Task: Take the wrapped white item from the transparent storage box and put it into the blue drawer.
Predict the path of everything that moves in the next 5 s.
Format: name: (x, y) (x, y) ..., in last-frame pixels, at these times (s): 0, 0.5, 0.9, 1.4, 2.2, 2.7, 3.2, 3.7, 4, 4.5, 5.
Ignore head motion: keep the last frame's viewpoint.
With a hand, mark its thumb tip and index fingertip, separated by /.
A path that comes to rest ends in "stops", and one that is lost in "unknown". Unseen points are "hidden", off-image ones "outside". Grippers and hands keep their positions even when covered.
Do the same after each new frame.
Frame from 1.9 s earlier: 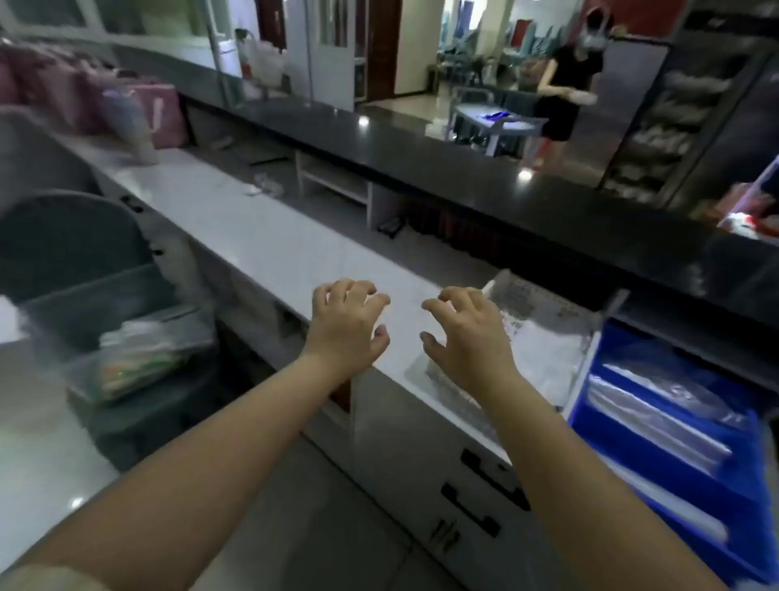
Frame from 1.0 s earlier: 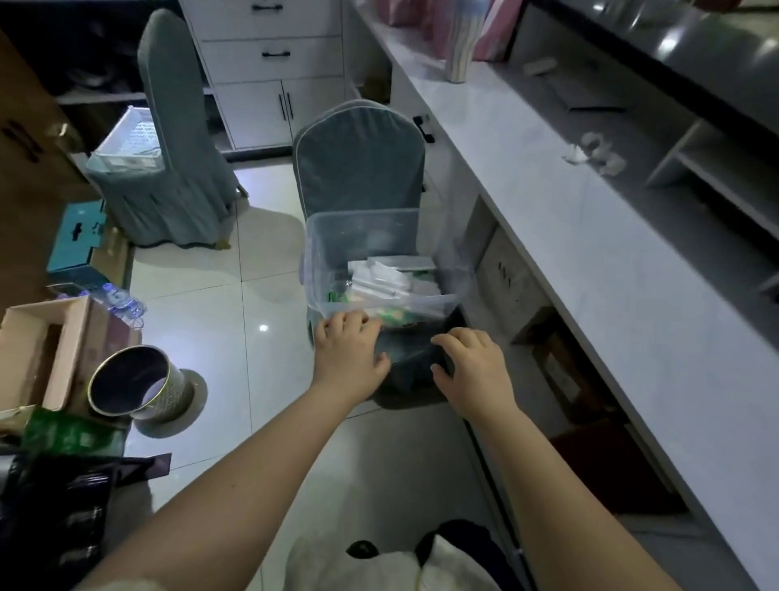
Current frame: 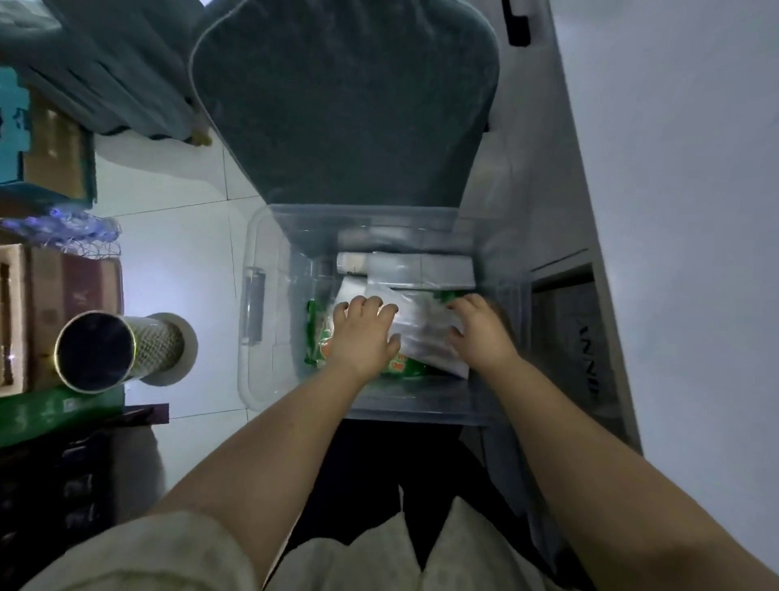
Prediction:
banded bundle of clear plastic bags: (383, 299) (383, 299) (380, 307) (376, 292) (354, 281) (330, 255) (378, 246) (504, 550) outside outside hidden
folded bundle of clear plastic bags: (421, 271) (421, 271) (421, 271) (421, 271) (416, 267) (416, 285) (452, 343) outside outside outside outside
left hand: (396, 333)/(391, 309) (423, 318)/(418, 300) (423, 319)/(413, 308) (373, 297)/(374, 294) (347, 288)/(349, 278) (325, 265)/(324, 254) (366, 254)/(370, 246) (494, 516)/(508, 509) outside outside outside
right hand: (455, 331)/(449, 308) (453, 312)/(450, 297) (446, 312)/(442, 299) (441, 273)/(433, 259) (427, 275)/(419, 262) (438, 302)/(429, 293) (465, 355)/(455, 335) outside outside outside outside

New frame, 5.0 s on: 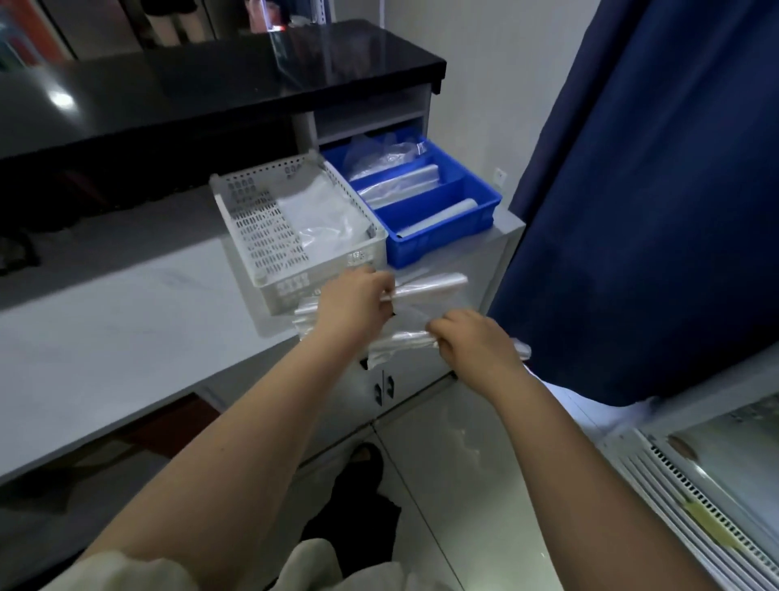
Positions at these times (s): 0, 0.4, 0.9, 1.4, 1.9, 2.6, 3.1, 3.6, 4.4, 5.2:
banded bundle of clear plastic bags: (387, 295) (392, 121) (409, 89) (421, 94) (364, 102) (361, 112) (354, 114) (355, 113) (356, 119) (380, 86)
folded bundle of clear plastic bags: (438, 341) (425, 158) (420, 107) (418, 119) (371, 127) (368, 135) (363, 136) (365, 136) (367, 141) (389, 109)
loose stack of clear plastic bags: (399, 186) (399, 186) (399, 186) (399, 186) (398, 189) (397, 201) (396, 200) (401, 199) (400, 197) (420, 124)
left hand: (387, 298)/(389, 291) (389, 136)/(394, 136) (415, 111)/(407, 114) (409, 135)/(402, 114) (345, 142)/(341, 129) (345, 151)/(342, 137) (338, 151)/(336, 138) (341, 152)/(340, 139) (344, 155)/(341, 142) (362, 126)/(359, 110)
right hand: (448, 337)/(433, 330) (446, 173)/(426, 165) (424, 116)/(420, 115) (422, 120)/(413, 120) (408, 170)/(395, 170) (400, 204)/(385, 184) (402, 208)/(386, 190) (402, 199)/(385, 189) (402, 198)/(390, 193) (420, 131)/(417, 126)

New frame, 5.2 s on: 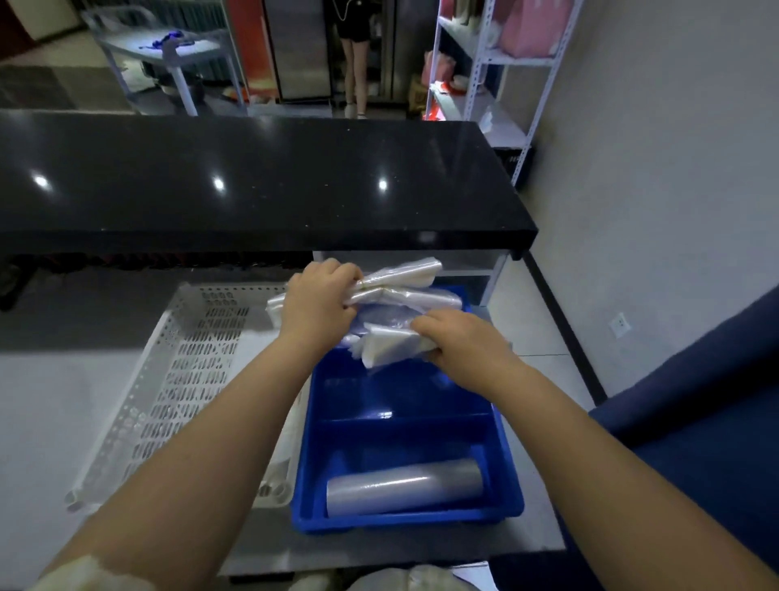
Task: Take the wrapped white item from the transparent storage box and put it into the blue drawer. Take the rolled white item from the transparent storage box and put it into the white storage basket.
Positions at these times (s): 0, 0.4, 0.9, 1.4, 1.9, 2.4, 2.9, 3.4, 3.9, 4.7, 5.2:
banded bundle of clear plastic bags: (360, 285) (402, 319) (399, 386) (385, 380) (375, 394) hidden hidden hidden hidden hidden hidden
folded bundle of clear plastic bags: (392, 297) (409, 340) (432, 398) (413, 393) hidden hidden hidden hidden hidden hidden hidden
loose stack of clear plastic bags: (424, 341) (509, 341) (515, 346) (489, 339) (392, 342) (378, 379) (391, 381) (412, 383) stops
left hand: (348, 304)/(353, 282) (398, 327)/(405, 309) (395, 389)/(412, 372) (369, 384)/(391, 354) (312, 323)/(311, 296) (323, 352)/(331, 333) (341, 361)/(352, 337) (209, 437)/(202, 408) outside outside outside
right hand: (424, 348)/(421, 339) (496, 340)/(491, 332) (502, 344)/(500, 342) (477, 339)/(475, 336) (389, 346)/(387, 346) (374, 403)/(369, 372) (396, 388)/(388, 378) (262, 420)/(240, 408) outside outside outside

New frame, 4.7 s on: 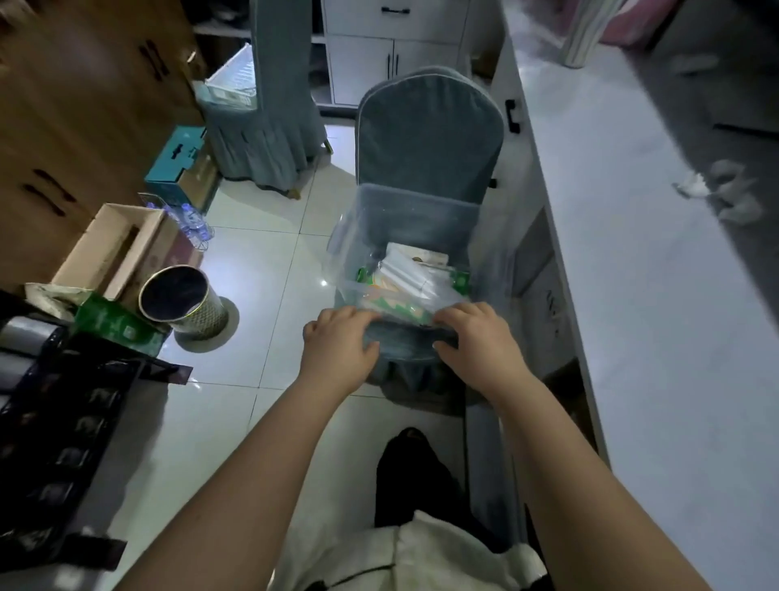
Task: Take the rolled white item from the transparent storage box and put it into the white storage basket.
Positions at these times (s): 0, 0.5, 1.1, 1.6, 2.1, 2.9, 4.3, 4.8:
rolled bundle of white bags: (416, 283) (416, 283) (416, 283) (424, 281) (422, 275) (440, 170) hidden hidden
left hand: (373, 338)/(377, 314) (400, 262)/(406, 243) (403, 288)/(426, 273) (421, 290)/(438, 277) (412, 284)/(423, 271) (433, 188)/(434, 176) unknown
right hand: (440, 342)/(435, 317) (448, 276)/(445, 262) (447, 287)/(450, 282) (454, 275)/(452, 274) (467, 261)/(462, 259) (482, 158)/(483, 152) unknown

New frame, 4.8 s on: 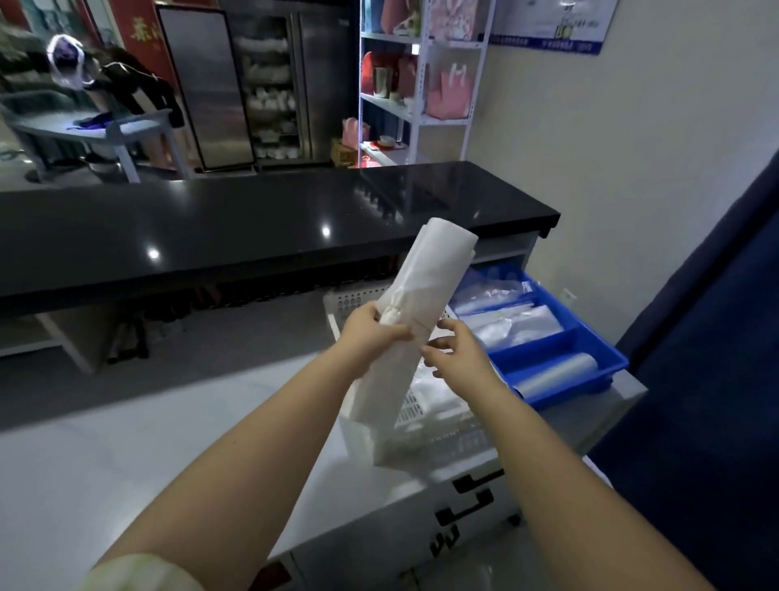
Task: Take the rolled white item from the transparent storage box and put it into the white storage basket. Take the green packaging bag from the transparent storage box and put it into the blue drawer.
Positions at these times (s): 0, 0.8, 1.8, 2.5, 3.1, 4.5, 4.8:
rolled bundle of white bags: (404, 323) (405, 338) (367, 352) stops
left hand: (414, 333)/(400, 315) (376, 325)/(375, 313) (244, 454)/(235, 432) unknown
right hand: (421, 346)/(433, 326) (409, 331)/(411, 328) (287, 406)/(269, 400) outside outside outside outside

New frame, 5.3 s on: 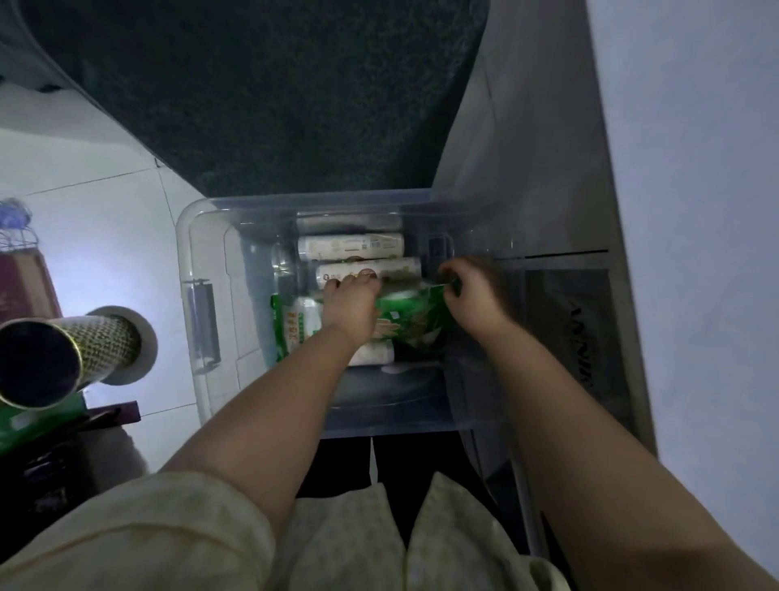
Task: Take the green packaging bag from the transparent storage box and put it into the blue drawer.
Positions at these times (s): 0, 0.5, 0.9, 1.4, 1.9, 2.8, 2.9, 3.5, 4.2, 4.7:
green glove packets: (389, 314) (412, 193) (551, 291) hidden outside outside outside outside outside outside
left hand: (370, 308)/(378, 290) (362, 216)/(368, 178) (477, 280)/(515, 238) unknown
right hand: (451, 291)/(440, 277) (556, 263)/(545, 228) (613, 472)/(634, 410) outside outside outside outside outside outside outside

